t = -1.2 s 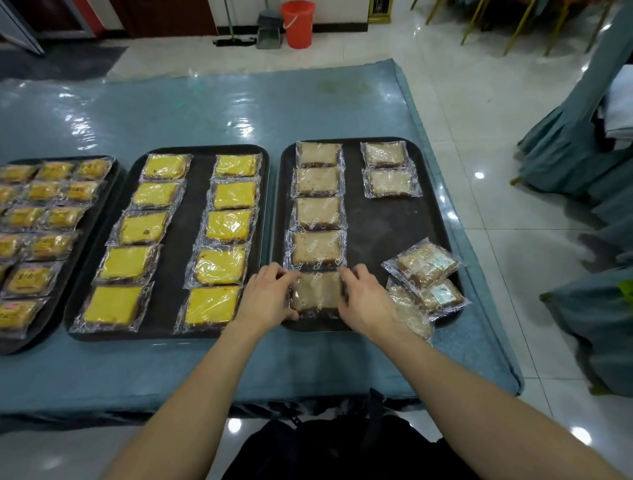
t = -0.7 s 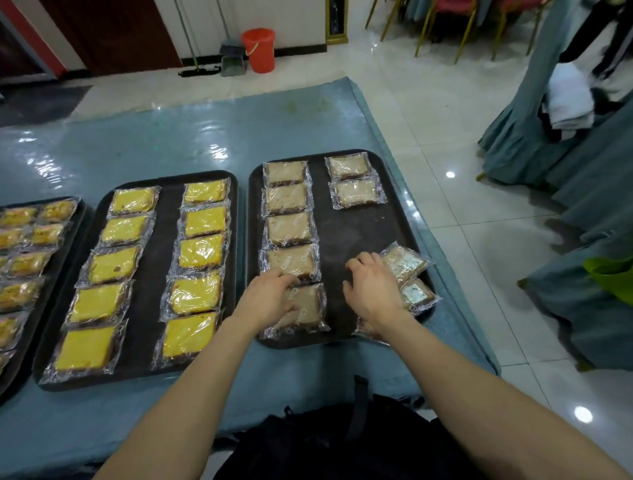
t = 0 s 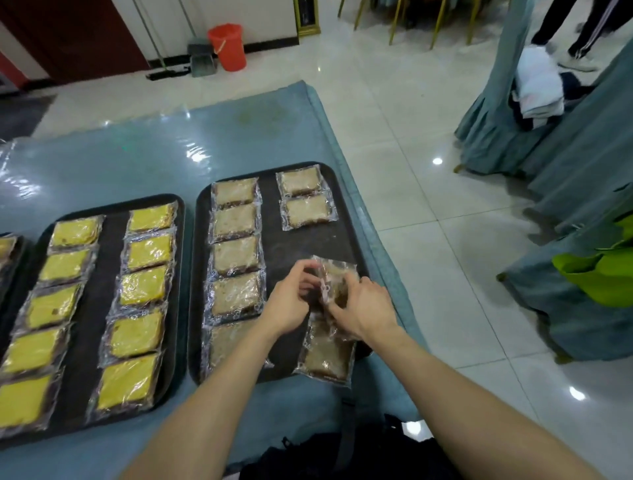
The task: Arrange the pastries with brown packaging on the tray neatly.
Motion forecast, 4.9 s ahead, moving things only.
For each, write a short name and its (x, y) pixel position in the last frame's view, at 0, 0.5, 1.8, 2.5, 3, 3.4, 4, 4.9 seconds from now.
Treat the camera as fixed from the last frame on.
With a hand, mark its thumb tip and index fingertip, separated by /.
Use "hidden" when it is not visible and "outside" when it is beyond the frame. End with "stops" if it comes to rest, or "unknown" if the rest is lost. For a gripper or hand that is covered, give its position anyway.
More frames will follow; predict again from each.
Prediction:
brown wrapped pastry: (334, 282) (336, 283) (314, 252) (312, 239) stops
brown wrapped pastry: (341, 323) (341, 323) (341, 323) (341, 323) (335, 323) (353, 293) (335, 296) (320, 276)
left hand: (296, 307)/(318, 271) (311, 316)/(309, 292) (300, 280)/(290, 251) (281, 305)/(300, 296) (312, 305)/(311, 315) (309, 284)/(307, 290) (324, 326)/(301, 289) (303, 307)/(293, 270)
right hand: (324, 299)/(346, 283) (355, 288)/(363, 287) (331, 264)/(340, 247) (332, 289)/(340, 285) (329, 349)/(332, 308) (360, 311)/(363, 307) (357, 312)/(365, 303) (344, 292)/(349, 277)

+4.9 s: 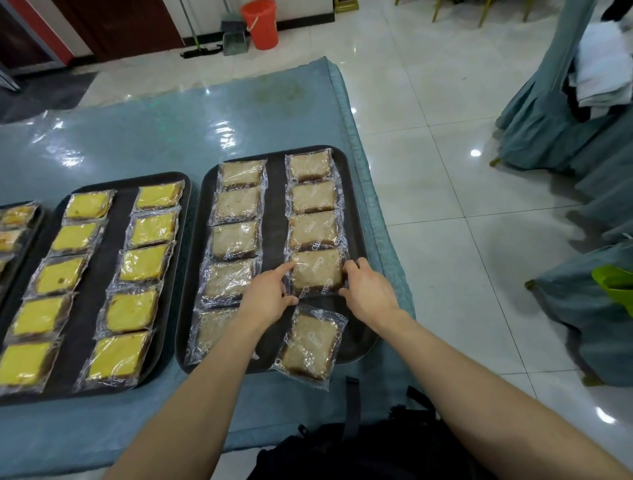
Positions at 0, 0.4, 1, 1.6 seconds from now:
brown wrapped pastry: (311, 345) (311, 345) (320, 356) (316, 331)
left hand: (298, 299)/(292, 260) (283, 311)/(290, 318) (312, 372)/(307, 336) (299, 348)/(302, 318)
right hand: (342, 288)/(349, 272) (339, 303)/(344, 306) (349, 348)/(362, 336) (358, 336)/(358, 318)

